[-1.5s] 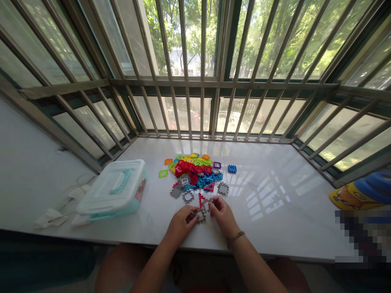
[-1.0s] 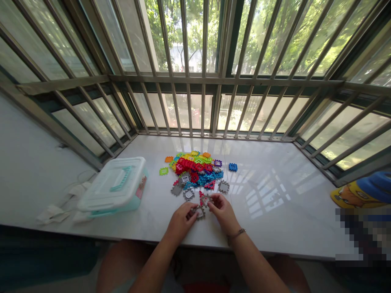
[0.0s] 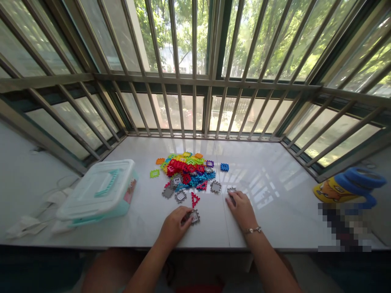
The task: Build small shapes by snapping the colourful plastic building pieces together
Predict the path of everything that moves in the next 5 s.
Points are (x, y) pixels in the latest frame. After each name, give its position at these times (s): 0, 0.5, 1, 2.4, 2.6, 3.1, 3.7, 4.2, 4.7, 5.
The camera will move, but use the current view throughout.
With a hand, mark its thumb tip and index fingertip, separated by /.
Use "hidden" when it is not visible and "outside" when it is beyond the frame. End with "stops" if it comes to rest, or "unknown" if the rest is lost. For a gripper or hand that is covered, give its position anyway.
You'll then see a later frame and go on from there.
grey square frame piece: (194, 216) (193, 217) (197, 212) (232, 192) stops
left hand: (191, 217)/(194, 212) (188, 214)/(191, 212) (188, 213)/(189, 210) (188, 213)/(190, 214) (188, 213)/(190, 214) (179, 205)/(180, 205) (184, 202)/(180, 195) (182, 202)/(179, 198) (179, 201)/(181, 193) (180, 202)/(181, 195)
right hand: (229, 197)/(228, 193) (198, 221)/(199, 203) (196, 215)/(197, 202) (228, 192)/(232, 186) (229, 192)/(232, 186) (229, 191)/(232, 187) (228, 191)/(233, 185) (227, 191)/(235, 183) (227, 191)/(235, 183) (224, 193)/(227, 186)

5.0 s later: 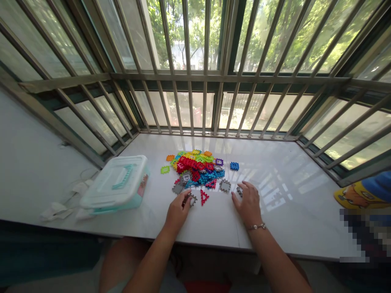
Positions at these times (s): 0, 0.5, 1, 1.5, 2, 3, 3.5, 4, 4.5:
grey square frame piece: (192, 199) (193, 203) (199, 202) (223, 197) (231, 197) (222, 205) (212, 212) (226, 198) (243, 190)
left hand: (190, 198)/(191, 192) (190, 198)/(191, 194) (190, 199)/(191, 194) (194, 201)/(194, 202) (196, 203)/(194, 207) (206, 206)/(206, 207) (210, 209)/(207, 216) (211, 213)/(211, 213) (211, 213)/(209, 218)
right hand: (234, 192)/(237, 185) (196, 214)/(197, 198) (197, 208)/(200, 194) (220, 200)/(226, 190) (228, 201)/(234, 190) (217, 209)/(222, 200) (211, 218)/(209, 202) (224, 201)/(226, 190) (241, 191)/(243, 183)

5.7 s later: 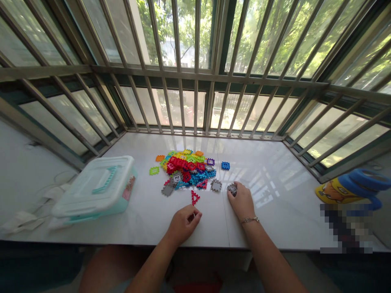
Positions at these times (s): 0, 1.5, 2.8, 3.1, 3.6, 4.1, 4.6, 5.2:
grey square frame piece: (216, 186) (216, 186) (215, 188) (217, 198) (225, 211) (226, 209) (233, 188) (232, 187)
right hand: (230, 191)/(234, 183) (224, 191)/(231, 180) (214, 191)/(217, 181) (221, 202)/(217, 185) (227, 211)/(232, 201) (226, 212)/(227, 200) (231, 190)/(236, 182) (230, 189)/(234, 180)

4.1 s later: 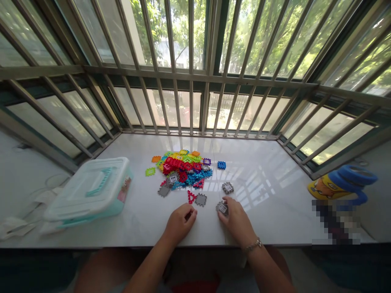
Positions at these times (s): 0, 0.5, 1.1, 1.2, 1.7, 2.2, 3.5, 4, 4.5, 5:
grey square frame piece: (222, 208) (229, 187) (228, 186) (228, 186) (228, 186) (228, 187) (220, 173) stops
grey square frame piece: (205, 168) (205, 168) (205, 168) (205, 168) (205, 168) (205, 168) (205, 168) (205, 168) (199, 169) (200, 178)
right hand: (222, 211)/(223, 199) (227, 189)/(231, 181) (226, 188)/(230, 179) (226, 188)/(230, 179) (225, 189)/(231, 178) (226, 191)/(233, 179) (218, 177)/(228, 170) (206, 173)/(208, 168) (198, 174)/(199, 172) (200, 183)/(200, 175)

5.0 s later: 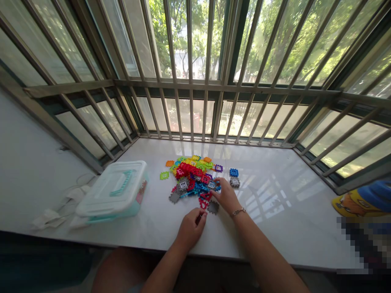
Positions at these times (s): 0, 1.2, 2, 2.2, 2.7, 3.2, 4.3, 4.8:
grey square frame piece: (213, 185) (203, 207) (202, 211) (206, 209) (214, 203) (241, 183) (235, 180) (235, 181)
left hand: (205, 215)/(206, 217) (201, 208)/(202, 211) (202, 208)/(202, 214) (203, 209)/(204, 213) (208, 216)/(209, 210) (207, 216)/(207, 216) (206, 215)/(206, 220) (206, 215)/(206, 221)
right hand: (212, 190)/(213, 182) (211, 211)/(204, 200) (206, 214)/(199, 203) (203, 217)/(197, 208) (213, 205)/(215, 202) (244, 180)/(245, 178) (235, 185)/(231, 176) (238, 187)/(232, 178)

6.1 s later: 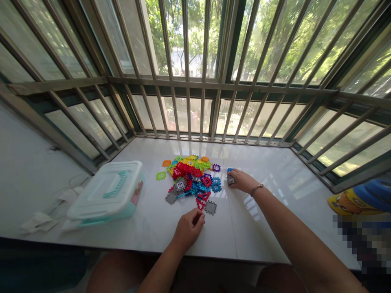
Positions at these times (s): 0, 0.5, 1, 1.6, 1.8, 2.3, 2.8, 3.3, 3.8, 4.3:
left hand: (203, 216)/(203, 221) (204, 216)/(203, 222) (204, 216)/(204, 221) (203, 216)/(203, 222) (203, 217)/(203, 222) (202, 216)/(202, 219) (181, 189)/(183, 185) (180, 186)/(180, 186) (182, 192)/(179, 191) (173, 196)/(171, 193)
right hand: (232, 186)/(227, 176) (226, 175)/(234, 172) (228, 180)/(232, 176) (228, 180)/(234, 176) (228, 187)/(233, 183) (224, 228)/(228, 214) stops

